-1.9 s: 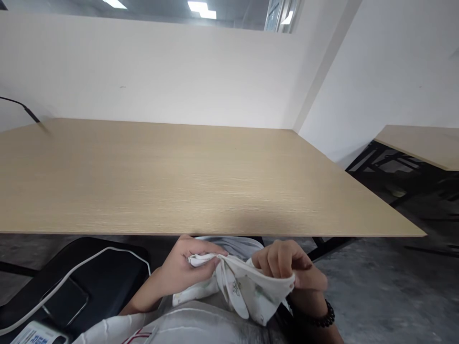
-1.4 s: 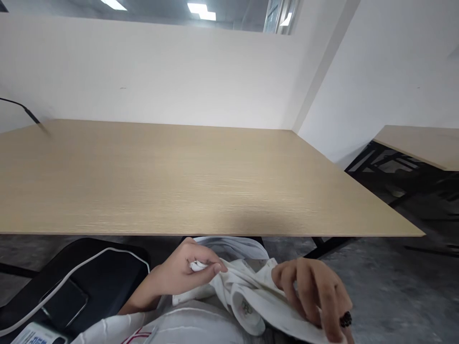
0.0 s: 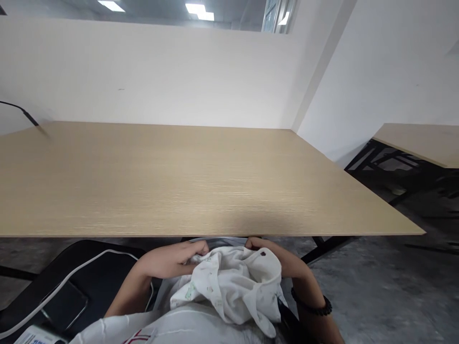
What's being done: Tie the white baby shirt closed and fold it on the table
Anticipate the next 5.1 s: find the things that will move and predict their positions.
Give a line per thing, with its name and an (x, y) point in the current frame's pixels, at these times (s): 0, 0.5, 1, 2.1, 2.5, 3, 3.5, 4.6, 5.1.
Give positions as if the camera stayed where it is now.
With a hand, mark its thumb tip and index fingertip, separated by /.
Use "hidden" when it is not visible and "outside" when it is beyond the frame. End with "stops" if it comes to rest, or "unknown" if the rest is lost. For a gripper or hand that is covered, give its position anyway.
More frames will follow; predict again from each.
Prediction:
white patterned baby shirt: (231, 285) (235, 281) (215, 259) (215, 208) (215, 206) (217, 199) stops
left hand: (204, 270)/(205, 266) (193, 263)/(186, 265) (152, 220)/(152, 232) (210, 187)/(209, 188) (208, 190)/(205, 188) (210, 184)/(213, 183) (213, 171)/(212, 171) (216, 177)/(214, 175) (214, 176)/(212, 173)
right hand: (250, 265)/(252, 263) (277, 256)/(279, 255) (278, 267)/(274, 263) (213, 182)/(220, 185) (210, 185)/(221, 189) (215, 182)/(223, 181) (218, 175)/(219, 176) (215, 174)/(217, 173) (214, 172)/(216, 174)

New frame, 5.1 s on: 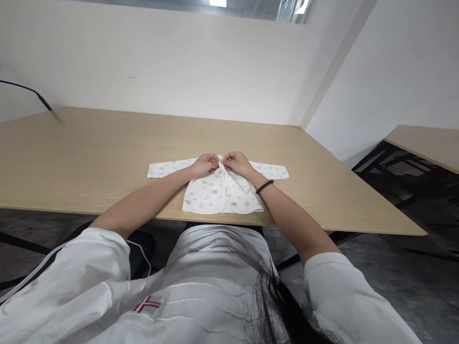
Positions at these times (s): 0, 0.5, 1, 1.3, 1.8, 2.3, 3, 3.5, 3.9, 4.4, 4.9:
left hand: (221, 166)/(219, 164) (225, 163)/(219, 163) (221, 165)/(219, 164) (219, 166)/(217, 165) (220, 168)/(217, 165) (216, 167)/(216, 167) (221, 177)/(220, 176) (220, 176)/(217, 176) (220, 175)/(218, 174) (221, 171)/(217, 174) (218, 176)/(215, 176)
right hand: (221, 163)/(223, 164) (224, 164)/(221, 164) (224, 166)/(222, 166) (223, 166)/(223, 167) (223, 164)/(223, 165) (226, 170)/(222, 164) (228, 177)/(227, 176) (223, 174)/(223, 175) (224, 174)/(224, 174) (223, 174)/(227, 173) (219, 188)/(230, 185)

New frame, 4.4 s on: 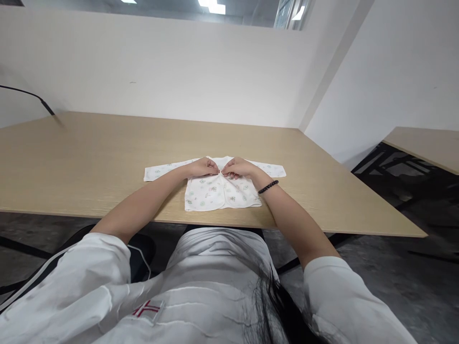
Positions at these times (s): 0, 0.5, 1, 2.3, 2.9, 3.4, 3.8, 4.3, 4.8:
white patterned baby shirt: (222, 185) (221, 189) (225, 185) (226, 185) (225, 184) (226, 184) (225, 186) (225, 194) (230, 206)
left hand: (221, 174)/(217, 177) (218, 179)/(215, 179) (221, 205)/(227, 202) (221, 199)/(224, 203) (223, 200)/(223, 205) (221, 202)/(223, 205) (223, 205)/(225, 203) (162, 180)/(161, 181) (158, 187)/(153, 187)
right hand: (223, 177)/(226, 176) (219, 191)/(230, 188) (231, 208)/(235, 204) (230, 201)/(229, 203) (230, 201)/(229, 204) (233, 201)/(231, 202) (234, 201)/(232, 204) (285, 190)/(283, 190) (300, 197)/(294, 190)

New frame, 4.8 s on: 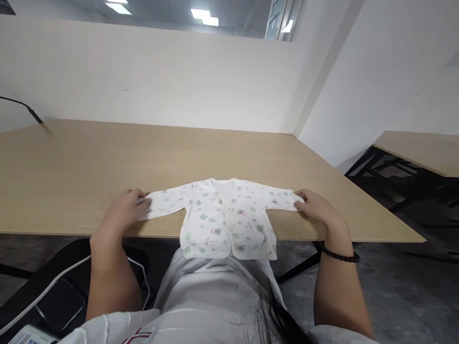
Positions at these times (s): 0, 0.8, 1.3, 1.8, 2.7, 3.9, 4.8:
white patterned baby shirt: (227, 216) (221, 119) (222, 189) (222, 196) (220, 196) (226, 209) (226, 199)
left hand: (149, 199)/(145, 199) (89, 127)/(73, 116) (139, 199)/(141, 192) (152, 201)/(151, 207) unknown
right hand: (298, 204)/(292, 196) (335, 130)/(349, 129) (312, 195)/(309, 190) (287, 203)/(294, 212) (242, 210)/(240, 195) (253, 253)/(243, 216) (256, 188)/(254, 192)

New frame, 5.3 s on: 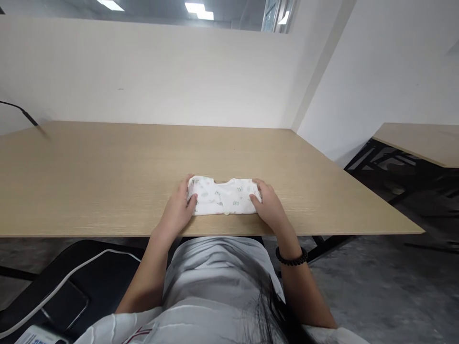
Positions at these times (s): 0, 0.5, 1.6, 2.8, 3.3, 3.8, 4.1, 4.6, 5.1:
left hand: (196, 195)/(192, 178) (214, 203)/(209, 187) (214, 206)/(210, 191) (188, 203)/(185, 201) (189, 202)/(187, 198) (185, 200)/(184, 192) (199, 208)/(195, 193) (205, 216)/(201, 192) (203, 237)/(200, 204)
right hand: (253, 195)/(252, 182) (241, 204)/(250, 189) (231, 204)/(238, 189) (260, 198)/(259, 194) (258, 196)/(262, 192) (255, 196)/(260, 187) (240, 205)/(251, 189) (233, 215)/(239, 187) (245, 234)/(247, 200)

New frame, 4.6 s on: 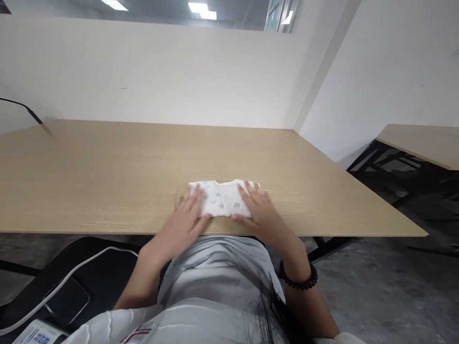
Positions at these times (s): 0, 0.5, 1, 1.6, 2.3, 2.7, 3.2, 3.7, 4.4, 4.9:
white patterned baby shirt: (224, 199) (224, 199) (224, 222) (225, 318) (216, 300) (213, 256) (223, 259) (228, 266) (218, 269) (218, 253)
left hand: (206, 215)/(203, 192) (204, 236)/(201, 204) (179, 237)/(189, 236) (212, 310)/(222, 303) (216, 264)/(204, 274) (194, 231)/(184, 246) (219, 241)/(223, 229) (234, 249)/(232, 248) (228, 236)/(221, 243) (213, 218)/(210, 233)
right hand: (234, 215)/(240, 187) (246, 234)/(249, 200) (268, 234)/(264, 233) (250, 326)/(228, 308) (252, 284)/(251, 288) (280, 243)/(280, 245) (258, 222)/(257, 228) (252, 229)/(251, 232) (238, 251)/(227, 263) (239, 262)/(239, 246)

